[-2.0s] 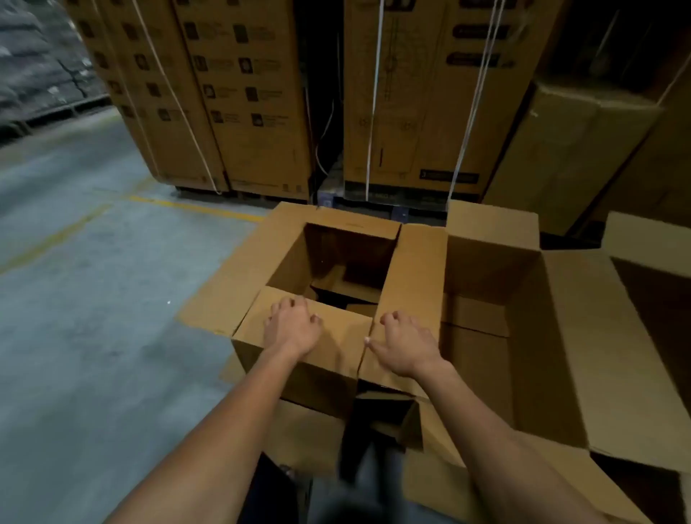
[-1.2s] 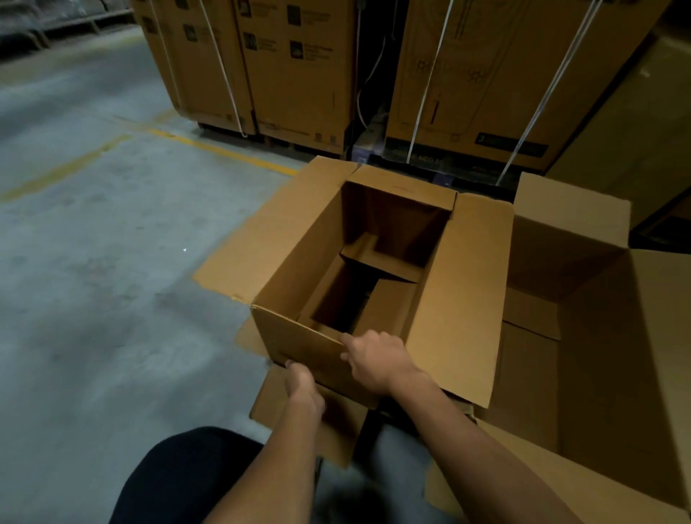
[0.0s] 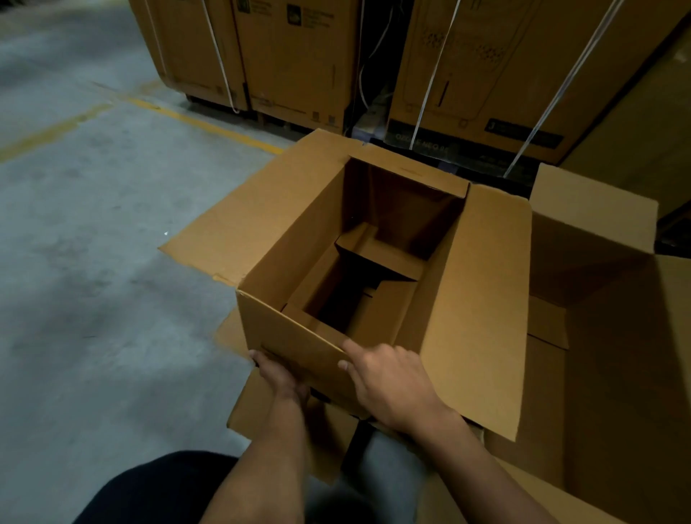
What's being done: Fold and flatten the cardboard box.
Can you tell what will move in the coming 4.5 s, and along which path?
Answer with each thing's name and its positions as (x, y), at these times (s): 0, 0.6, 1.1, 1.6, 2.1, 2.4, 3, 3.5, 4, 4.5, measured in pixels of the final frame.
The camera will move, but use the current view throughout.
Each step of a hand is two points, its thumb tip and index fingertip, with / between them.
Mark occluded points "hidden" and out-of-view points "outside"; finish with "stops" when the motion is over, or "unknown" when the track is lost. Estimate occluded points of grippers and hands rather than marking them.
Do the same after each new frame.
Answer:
brown cardboard box with torn tape marks: (356, 276) (361, 270) (354, 261) (354, 261) (355, 261) (357, 259) (352, 253) (344, 252) (382, 120) outside
left hand: (250, 349)/(278, 344) (248, 348)/(277, 354) (273, 350)/(317, 347) (279, 351)/(328, 349) (286, 355)/(325, 352) (285, 351)/(314, 347) (280, 347)/(315, 348) (265, 347)/(299, 340) (284, 287)/(326, 264) (517, 376)/(529, 369)
right hand: (339, 359)/(342, 352) (340, 348)/(342, 341) (331, 330)/(337, 325) (333, 326)/(339, 317) (341, 328)/(346, 320) (340, 326)/(344, 316) (335, 312)/(340, 301) (329, 324)/(331, 312) (369, 267)/(371, 239) outside

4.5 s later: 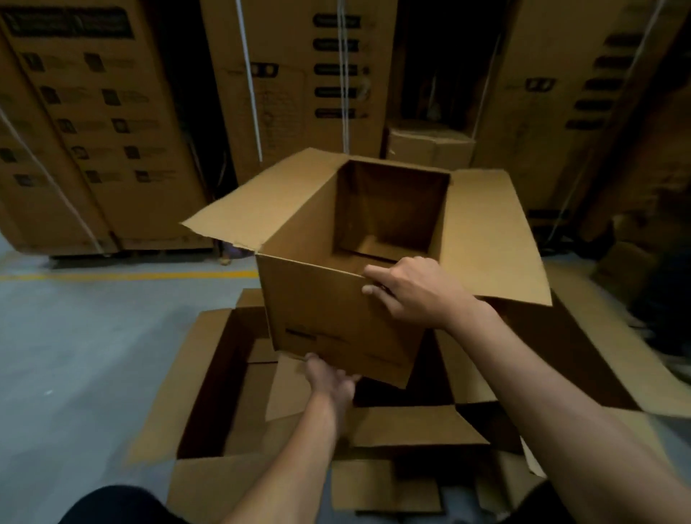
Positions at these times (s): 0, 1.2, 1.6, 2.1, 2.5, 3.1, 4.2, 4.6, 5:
brown cardboard box with torn tape marks: (365, 259) (379, 225) (436, 158) (430, 295) (417, 295) (412, 300) (398, 293) (406, 303) (401, 300)
left hand: (311, 351)/(329, 348) (276, 254)/(253, 269) (424, 71)/(399, 18) (454, 316)/(480, 292) (432, 284)/(432, 264) (418, 265)/(415, 255) (393, 277)/(372, 266) (414, 251)/(424, 261) (411, 346)/(419, 332)
right hand: (363, 283)/(362, 269) (399, 259)/(402, 250) unknown

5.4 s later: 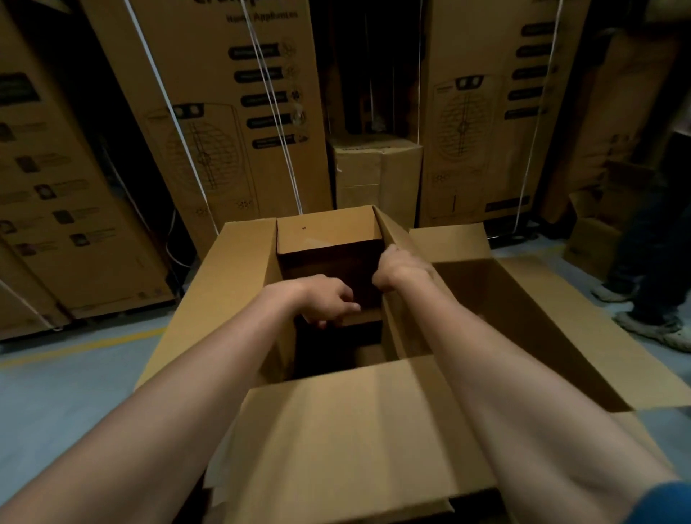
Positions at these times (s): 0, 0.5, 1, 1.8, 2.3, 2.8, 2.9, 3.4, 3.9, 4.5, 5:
brown cardboard box with torn tape marks: (335, 346) (335, 330) (338, 312) (336, 317) (336, 340) (335, 284) (328, 266) (317, 253) (305, 217) (300, 216) (284, 237)
left hand: (361, 306)/(354, 313) (318, 280)/(314, 249) (329, 241)/(322, 201) (271, 290)/(262, 260) (253, 326)/(241, 297) (236, 215)/(228, 201) (247, 175)/(251, 178) (244, 173)/(278, 193) (272, 283)/(295, 318) (229, 287)/(239, 287) (228, 283)/(231, 275)
right hand: (377, 284)/(393, 257) (389, 264)/(394, 249) (390, 270)/(397, 249) (398, 279)/(407, 249) (405, 297)/(402, 280) (415, 242)/(390, 216) (401, 241)/(378, 207) (344, 219)/(350, 204) (345, 186)/(350, 200) (370, 209)/(366, 209) (408, 234)/(394, 244)

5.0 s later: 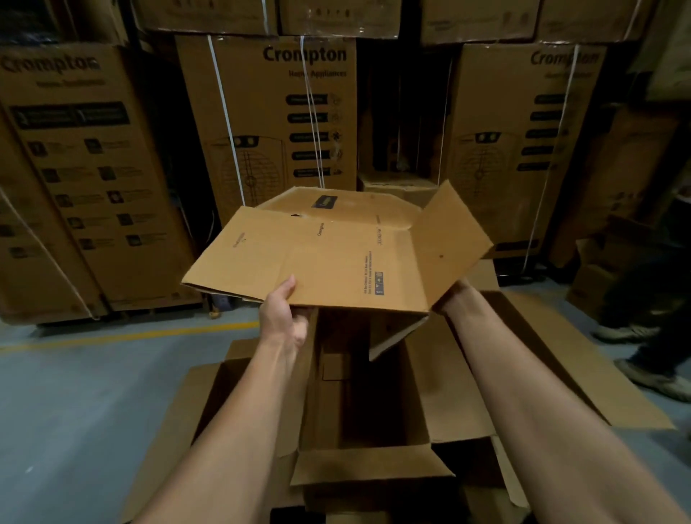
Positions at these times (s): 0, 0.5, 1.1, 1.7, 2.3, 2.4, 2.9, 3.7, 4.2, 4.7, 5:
brown cardboard box with torn tape marks: (340, 251) (319, 258) (270, 262) outside outside outside outside outside outside outside outside
left hand: (297, 281)/(298, 275) (281, 280)/(279, 276) (234, 292)/(236, 288) outside outside outside outside outside outside outside (114, 420)/(119, 411)
right hand: (433, 258)/(422, 264) (381, 303)/(378, 313) (334, 297)/(342, 292) (126, 346)/(135, 340) (9, 437)/(10, 447) (7, 451)/(4, 462) outside outside outside outside (147, 410)/(142, 417)

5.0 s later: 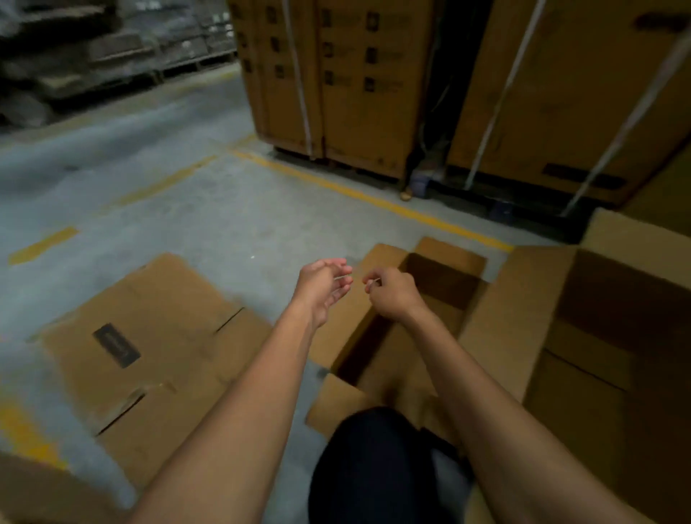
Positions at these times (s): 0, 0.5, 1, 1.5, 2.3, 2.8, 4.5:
plain brown cardboard box: (599, 373) (599, 373) (602, 383) (602, 377) (583, 378) (574, 363) (537, 341)
left hand: (341, 272)/(347, 267) (560, 358)/(571, 364) (512, 398)/(523, 401) (466, 429)/(479, 432) (476, 439)/(519, 454) (470, 426)/(512, 435) (616, 468)/(631, 443)
right hand: (373, 282)/(364, 284) (612, 374)/(613, 382) (564, 515)/(581, 483) (600, 451)/(604, 449) (586, 452)/(591, 456) (571, 430)/(577, 430) (597, 497)/(608, 513)

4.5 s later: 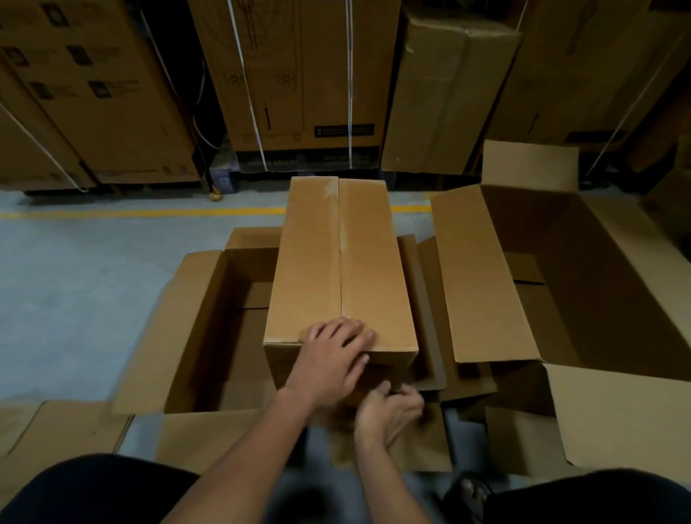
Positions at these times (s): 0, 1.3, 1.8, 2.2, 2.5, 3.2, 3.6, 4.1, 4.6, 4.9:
plain brown cardboard box: (340, 281) (307, 299) (333, 284) (332, 285) (333, 287) (330, 296) (335, 300) (338, 291) (335, 280) (338, 280)
left hand: (368, 355)/(375, 329) (269, 304)/(234, 296) (268, 323)/(260, 301) (275, 322)/(262, 276) (323, 299)/(311, 285) (332, 369)/(328, 353) (358, 312)/(337, 323) (349, 237)/(333, 227) (338, 202)/(338, 165) (338, 208)/(343, 181)
right hand: (383, 380)/(396, 386) (345, 306)/(347, 256) (384, 305)/(404, 283) (392, 299)/(397, 294) (396, 295)/(401, 299) (388, 297)/(401, 304) (381, 290)/(402, 272) (383, 248)/(395, 228) stops

